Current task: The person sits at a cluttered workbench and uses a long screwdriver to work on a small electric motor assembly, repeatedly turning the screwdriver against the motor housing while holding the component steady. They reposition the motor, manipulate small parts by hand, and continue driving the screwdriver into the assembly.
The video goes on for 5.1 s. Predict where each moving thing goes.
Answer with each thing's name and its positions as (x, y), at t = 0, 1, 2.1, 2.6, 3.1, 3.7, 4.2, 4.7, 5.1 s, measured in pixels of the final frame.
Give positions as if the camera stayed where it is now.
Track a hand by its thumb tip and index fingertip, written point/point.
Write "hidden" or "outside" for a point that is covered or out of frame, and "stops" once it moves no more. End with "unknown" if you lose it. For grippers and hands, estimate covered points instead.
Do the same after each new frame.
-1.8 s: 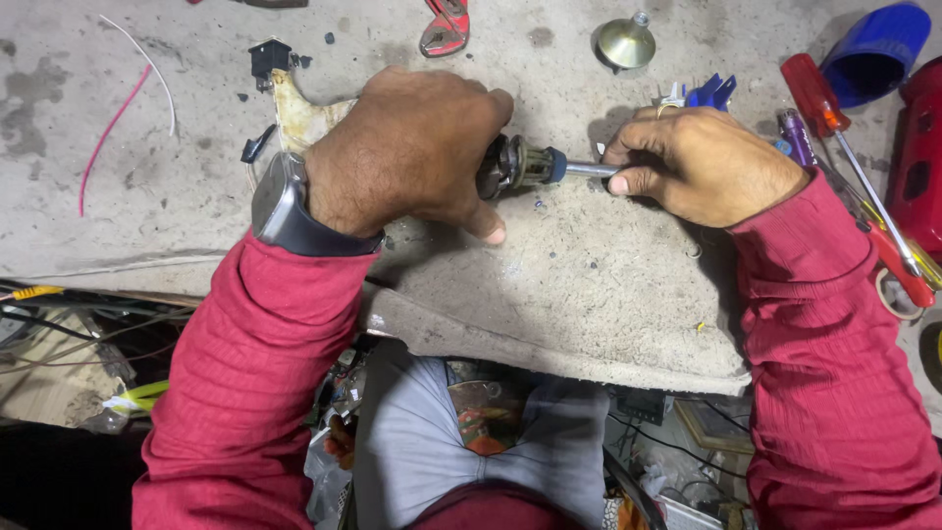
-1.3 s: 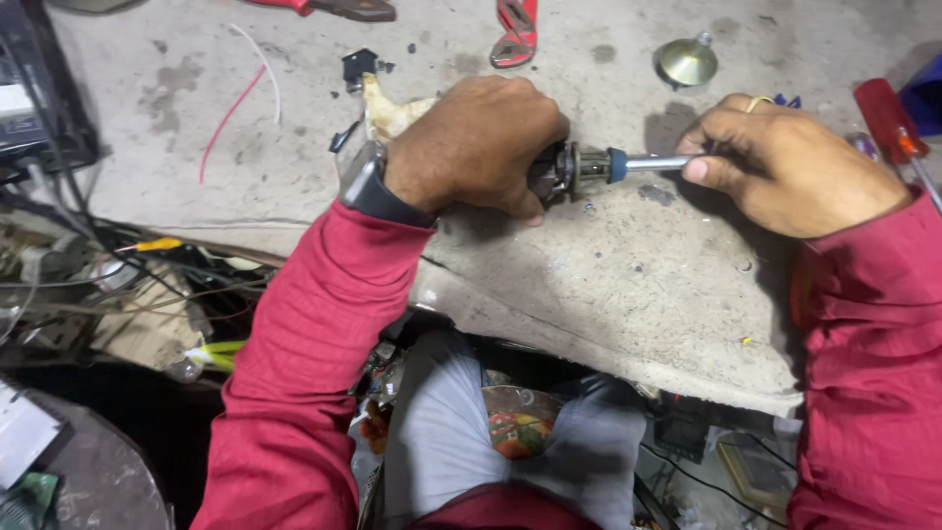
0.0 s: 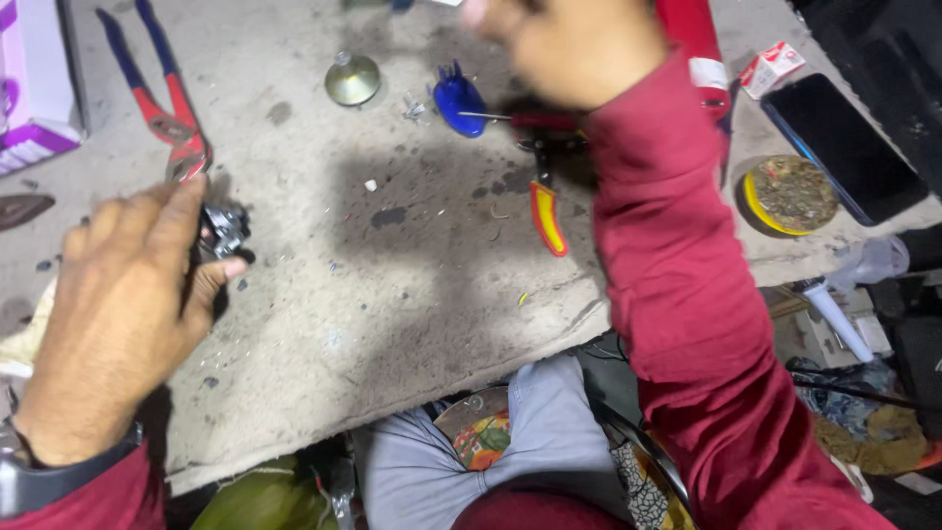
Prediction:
small electric motor assembly with wired switch: (215, 231) (176, 250) (246, 233) (260, 244) (265, 241) (259, 238) (239, 241) (243, 250) (241, 250)
long metal shaft with blue collar and flared housing: hidden (384, 200) (384, 200) (384, 200) (384, 200) (384, 200) (389, 199) (368, 194) (358, 203)
small blue plastic coupler: hidden (537, 83) (358, 151) (323, 186) (306, 207) (293, 208) (281, 223) (287, 233) (288, 232)
left hand: (239, 274)/(183, 174) (345, 269)/(330, 211) (261, 271)/(207, 239) (257, 269)/(222, 235) (251, 260)/(221, 233) (253, 263)/(218, 231) (265, 283)/(224, 230) (273, 294)/(240, 242) (274, 295)/(247, 239)
right hand: (441, 70)/(451, 62) (537, 91)/(526, 56) (373, 159)/(357, 132) (337, 195)/(319, 167) (320, 219)/(302, 193) (308, 229)/(282, 189) (401, 225)/(389, 182) (372, 216)/(369, 186) (361, 216)/(355, 199)

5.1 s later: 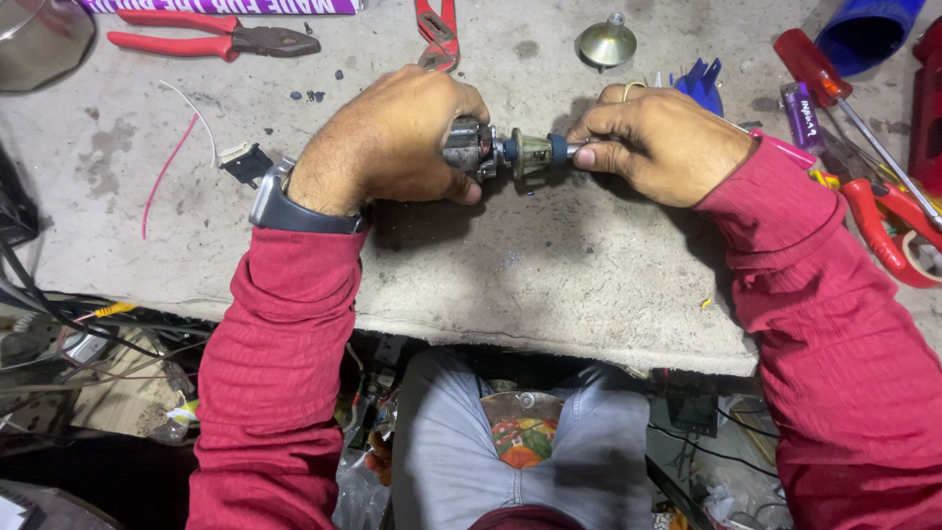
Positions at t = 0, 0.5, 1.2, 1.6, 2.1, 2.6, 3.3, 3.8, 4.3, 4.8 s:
small electric motor assembly with wired switch: (464, 147) (463, 149) (457, 150) (458, 150) (463, 153) (475, 167) (475, 158) stops
long metal shaft with blue collar and flared housing: (577, 150) (565, 152) (590, 157) (599, 157) (599, 165) (609, 161) (612, 149) (603, 151) (603, 148) (612, 152)
left hand: (469, 199)/(471, 140) (466, 206)/(478, 139) (470, 207)/(481, 103) (465, 207)/(488, 99) (466, 212)/(490, 132) (504, 230)/(519, 118) (516, 186)/(495, 141) (514, 188)/(497, 139) (520, 198)/(491, 138) (518, 206)/(495, 140)
right hand: (577, 163)/(572, 146) (566, 165)/(562, 147) (545, 188)/(533, 135) (538, 192)/(528, 150) (528, 195)/(526, 164) (528, 192)/(543, 133) (637, 169)/(647, 147) (648, 156)/(645, 146) (632, 174)/(630, 157) (609, 163)/(621, 168)

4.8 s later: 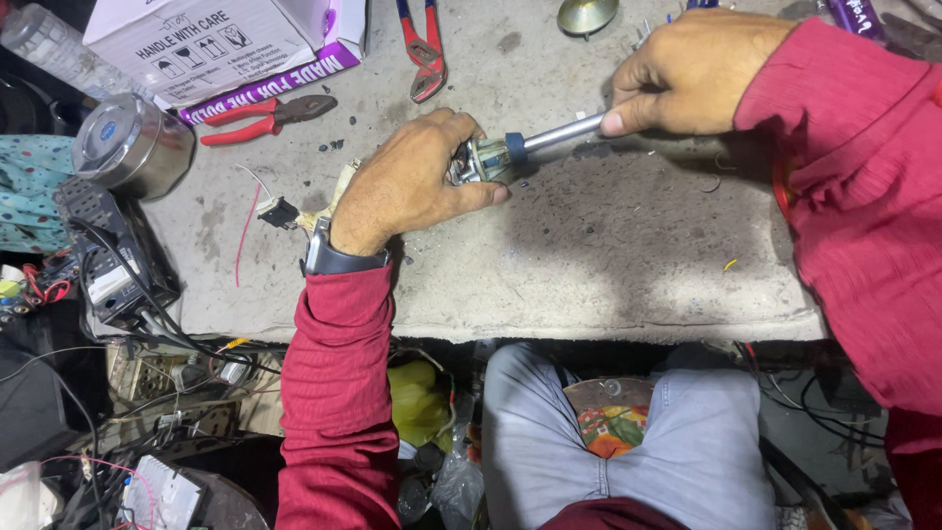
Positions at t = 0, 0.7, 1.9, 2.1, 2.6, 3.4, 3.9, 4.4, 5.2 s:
long metal shaft with blue collar and flared housing: (567, 131) (545, 145) (537, 147) (536, 147) (574, 140) (596, 117) (608, 118) (615, 111) (609, 110)
left hand: (509, 200)/(479, 144) (495, 213)/(481, 134) (505, 214)/(496, 145) (507, 205)/(489, 151) (496, 184)/(474, 158) (497, 174)/(489, 149) stops
right hand: (604, 133)/(628, 133) (556, 155)/(555, 148) (544, 155)/(548, 151) (548, 154)/(552, 150) (599, 154)/(591, 100) (701, 71)/(694, 67) (714, 83)/(720, 98) (712, 67)/(719, 83) (698, 53)/(713, 85)

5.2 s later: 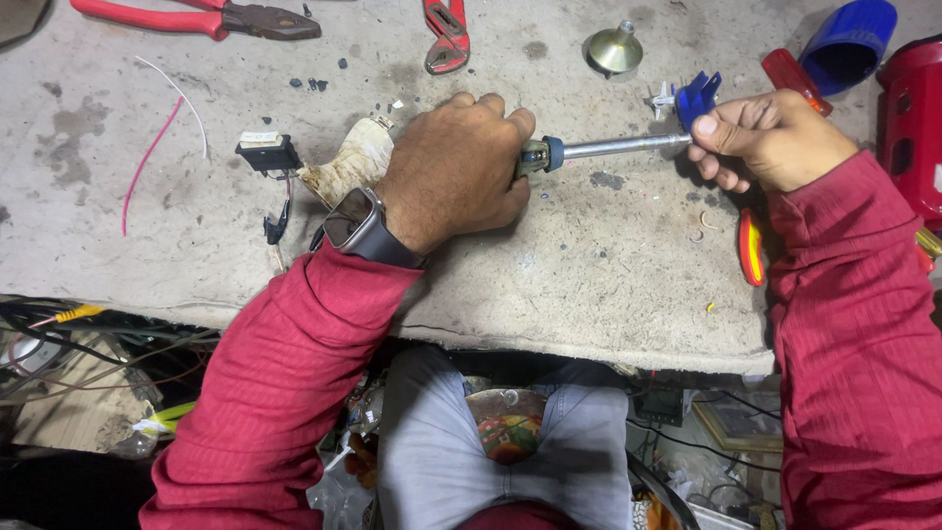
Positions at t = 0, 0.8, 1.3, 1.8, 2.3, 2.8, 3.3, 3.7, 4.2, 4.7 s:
right hand: (696, 126)/(696, 156) (705, 150)/(696, 143) (700, 149)/(700, 156) (697, 147)/(697, 162) (712, 156)/(704, 143) (697, 163)/(691, 158) (700, 163)/(688, 145) (704, 166)/(694, 156) (703, 148)/(700, 165) (713, 146)/(701, 164)

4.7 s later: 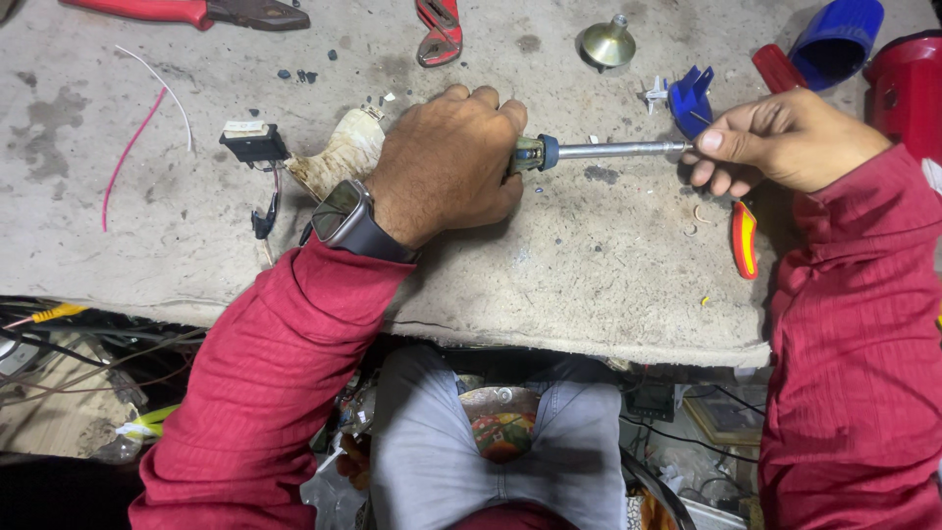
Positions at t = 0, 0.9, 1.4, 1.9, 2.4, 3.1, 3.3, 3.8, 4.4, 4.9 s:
long metal shaft with blue collar and flared housing: (599, 150) (598, 147) (597, 148) (594, 145) (596, 145) (600, 145) (600, 146) (600, 146) (599, 148) (601, 128)
right hand: (705, 140)/(693, 159) (692, 154)/(691, 147) (692, 145)/(686, 153) (690, 135)/(684, 156) (688, 126)/(681, 158) (722, 90)/(696, 110) (725, 90)/(698, 108) (719, 91)/(696, 111) (707, 105)/(693, 115) (715, 123)/(707, 112)

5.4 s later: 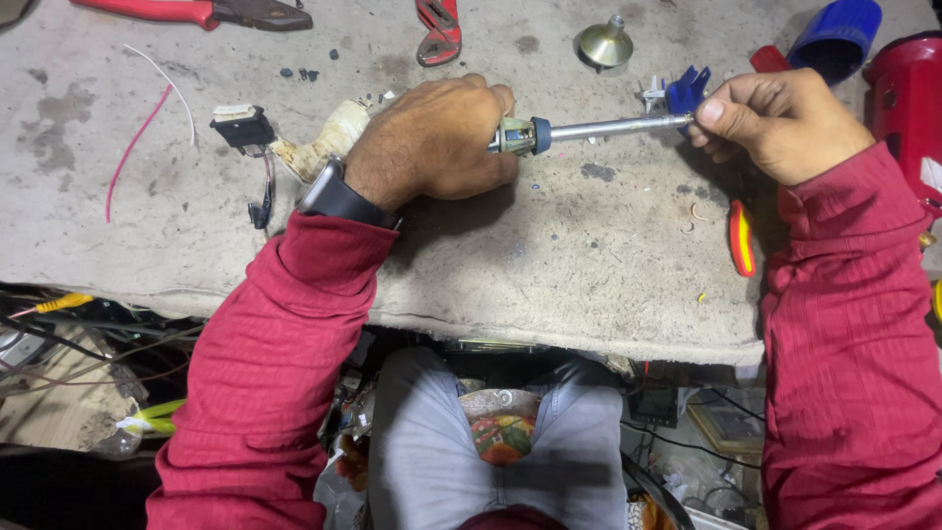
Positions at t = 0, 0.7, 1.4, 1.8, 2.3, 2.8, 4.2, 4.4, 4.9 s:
long metal shaft with blue collar and flared housing: (595, 130) (592, 133) (592, 137) (591, 143) (594, 127) (577, 129) (560, 150) stops
left hand: (499, 166)/(486, 125) (501, 165)/(485, 129) (505, 168)/(489, 127) (508, 169)/(490, 125) (510, 160)/(508, 118) (517, 165)/(509, 115) (502, 176)/(497, 132) stops
right hand: (702, 112)/(697, 128) (694, 124)/(693, 129) (691, 126)/(688, 137) (688, 136)/(687, 142) (730, 108)/(724, 113) (685, 120)/(690, 131) (652, 138)/(652, 163) (656, 147)/(654, 164) (655, 152)/(655, 167)

